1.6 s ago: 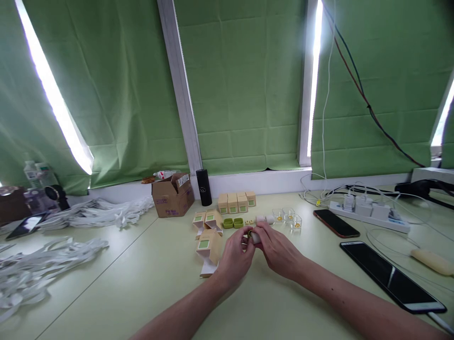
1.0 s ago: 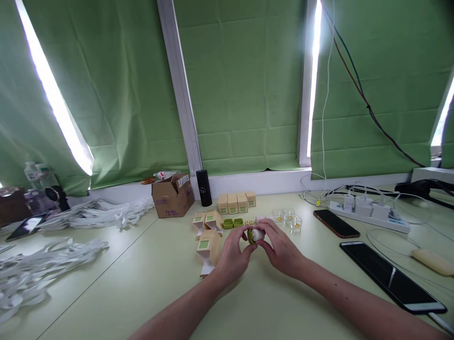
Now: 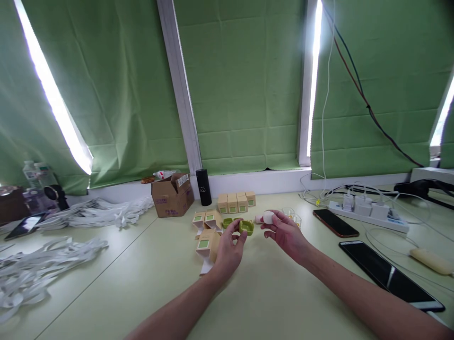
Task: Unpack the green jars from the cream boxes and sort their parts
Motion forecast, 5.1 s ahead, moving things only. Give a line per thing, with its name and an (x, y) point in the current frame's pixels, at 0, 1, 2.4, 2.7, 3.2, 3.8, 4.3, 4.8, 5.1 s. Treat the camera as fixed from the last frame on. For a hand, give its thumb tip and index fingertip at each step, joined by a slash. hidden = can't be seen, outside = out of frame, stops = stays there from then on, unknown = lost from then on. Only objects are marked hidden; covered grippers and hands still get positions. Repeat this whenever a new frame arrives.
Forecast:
green square lid: (247, 228) (247, 227) (248, 228) (249, 226) (254, 230) (258, 232) (259, 233) (260, 236) (259, 237)
left hand: (246, 231)/(243, 220) (246, 232)/(243, 221) (249, 234)/(244, 221) (252, 235)/(244, 220) (254, 236)/(250, 230) (254, 235)/(251, 229) (249, 236)/(247, 225) (251, 239)/(252, 235) (251, 238)/(252, 238)
right hand: (273, 216)/(268, 214) (277, 226)/(269, 224) (278, 221)/(270, 217) (266, 232)/(260, 223) (257, 242)/(257, 224) (262, 242)/(259, 226) (260, 242)/(259, 227) (259, 243)/(257, 229) (257, 244)/(256, 231)

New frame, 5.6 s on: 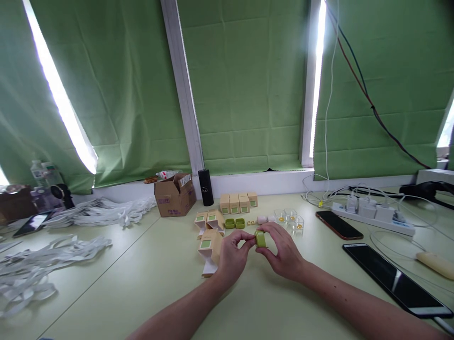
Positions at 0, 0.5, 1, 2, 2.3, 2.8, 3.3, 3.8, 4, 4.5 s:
green square lid: (260, 239) (260, 235) (259, 236) (256, 240) (257, 240) (257, 239) (256, 237) (242, 225) (239, 221) (238, 221)
small yellow ring piece: hidden hidden hidden hidden hidden hidden (258, 237) (259, 223) (256, 223) (253, 226)
left hand: (255, 239)/(254, 241) (254, 241)/(251, 223) (255, 245)/(256, 227) (254, 248)/(257, 235) (254, 247)/(257, 236) (254, 246)/(255, 233) (252, 244)/(253, 230) (240, 233)/(237, 217) (238, 229)/(233, 215) (236, 225)/(234, 223)
right hand: (258, 247)/(257, 232) (265, 243)/(253, 227) (268, 245)/(256, 227) (264, 238)/(259, 243) (265, 237)/(262, 244) (265, 238)/(263, 246) (265, 240)/(262, 248) (267, 224)/(264, 229) (262, 224)/(260, 229) (257, 225)/(255, 230)

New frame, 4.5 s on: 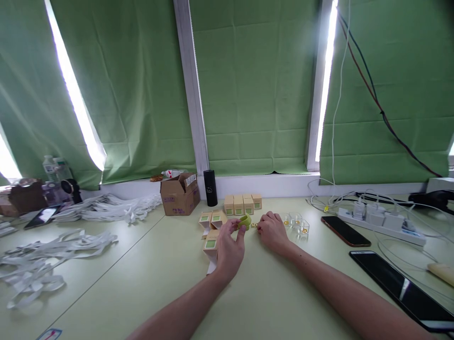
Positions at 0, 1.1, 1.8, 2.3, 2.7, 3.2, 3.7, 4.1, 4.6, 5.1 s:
green square lid: (245, 222) (243, 210) (248, 231) (248, 232) (245, 232) (245, 232) (245, 232) (245, 232) hidden hidden
cream box with green label: (257, 202) (257, 202) (257, 202) (257, 202) (257, 202) (257, 202) (257, 204) (261, 198) (265, 246) (265, 246)
left hand: (243, 226)/(241, 224) (241, 217)/(243, 219) (240, 235)/(243, 237) (244, 234)/(245, 237) (257, 252)/(254, 261) (255, 260)/(257, 260) (256, 259)/(258, 262) (254, 251)/(258, 251) (249, 255)/(254, 230) (250, 256)/(255, 230)
right hand: (262, 227)/(260, 232) (263, 260)/(259, 261) (263, 259)/(259, 261) (264, 260)/(259, 261) (269, 230)/(265, 233) (265, 204)/(260, 196) (262, 206)/(258, 197) (263, 199)/(262, 193) (270, 247)/(269, 232) (276, 252)/(271, 233)

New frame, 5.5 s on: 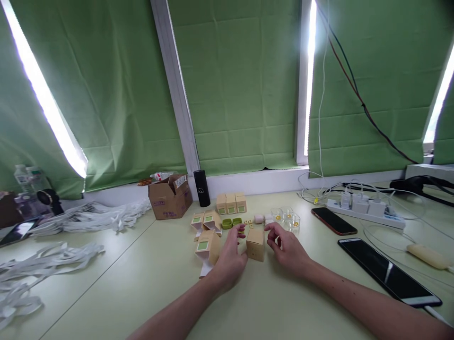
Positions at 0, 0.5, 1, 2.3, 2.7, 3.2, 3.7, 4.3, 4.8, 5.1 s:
cream box with green label: (255, 243) (253, 244) (253, 238) (257, 239) (257, 237) (255, 237) (253, 236) (253, 238) (247, 233) (242, 224)
clear jar with green lid: hidden hidden hidden hidden hidden (254, 240) (253, 237) (263, 239) (273, 229) (273, 228)
left hand: (246, 254)/(245, 228) (253, 252)/(250, 232) (253, 247)/(254, 233) (251, 251)/(255, 232) (252, 250)/(255, 233) (251, 250)/(252, 224) (248, 246)/(248, 222) (255, 249)/(261, 228) (246, 241)/(247, 219) (240, 232)/(235, 214)
right hand: (270, 241)/(265, 233) (270, 240)/(264, 231) (267, 244)/(263, 230) (271, 240)/(265, 225) (276, 233)/(269, 222) (280, 238)/(263, 231) (271, 242)/(263, 242) (267, 233)/(269, 240) (277, 219)/(278, 225) (277, 218)/(279, 224)

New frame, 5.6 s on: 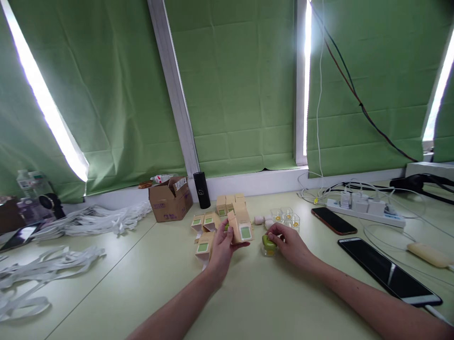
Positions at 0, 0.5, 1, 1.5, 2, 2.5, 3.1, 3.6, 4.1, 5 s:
cream box with green label: (241, 227) (240, 230) (244, 226) (248, 224) (249, 225) (249, 225) (249, 226) (249, 225) (251, 228) (250, 234)
left hand: (233, 225)/(233, 219) (234, 227)/(237, 221) (232, 228)/(234, 217) (246, 238)/(242, 220) (246, 239)/(242, 221) (245, 240)/(242, 222) (245, 246)/(242, 224) (248, 245)/(243, 224) (241, 240)/(244, 224) (248, 244)/(241, 221)
right hand: (269, 233)/(270, 239) (264, 231)/(262, 227) (251, 224)/(250, 224) (255, 223)/(253, 224) (254, 226)/(252, 225) (254, 228)/(253, 225) (253, 230)/(253, 228) (255, 225)/(254, 230) (260, 220)/(256, 229) (256, 227)/(253, 232)

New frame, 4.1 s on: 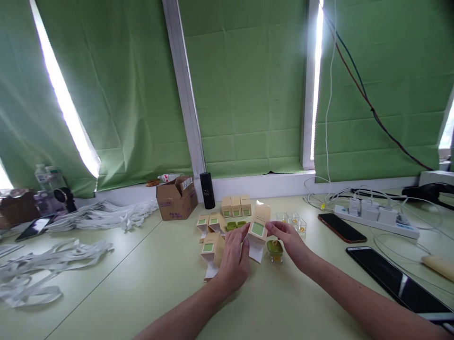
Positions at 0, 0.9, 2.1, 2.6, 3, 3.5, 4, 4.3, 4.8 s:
cream box with green label: (258, 230) (257, 235) (255, 237) (196, 215) (185, 255) (193, 255) (195, 251) stops
clear jar with green lid: (275, 250) (275, 250) (275, 250) (275, 250) (275, 250) (275, 250) (275, 250) (276, 249) (268, 238)
left hand: (247, 241)/(251, 225) (255, 246)/(247, 222) (234, 232)/(243, 234) (192, 215)/(185, 222) (183, 249)/(167, 257) (199, 253)/(184, 261) (197, 229)/(193, 236) (245, 239)/(246, 242) (249, 238)/(252, 228)
right hand: (267, 222)/(263, 231) (263, 228)/(260, 234) (277, 220)/(273, 224) (275, 224)/(272, 228) (275, 225)/(271, 230) (273, 226)/(270, 231) (274, 225)/(271, 231) (272, 242)/(271, 238) (275, 250)/(266, 235)

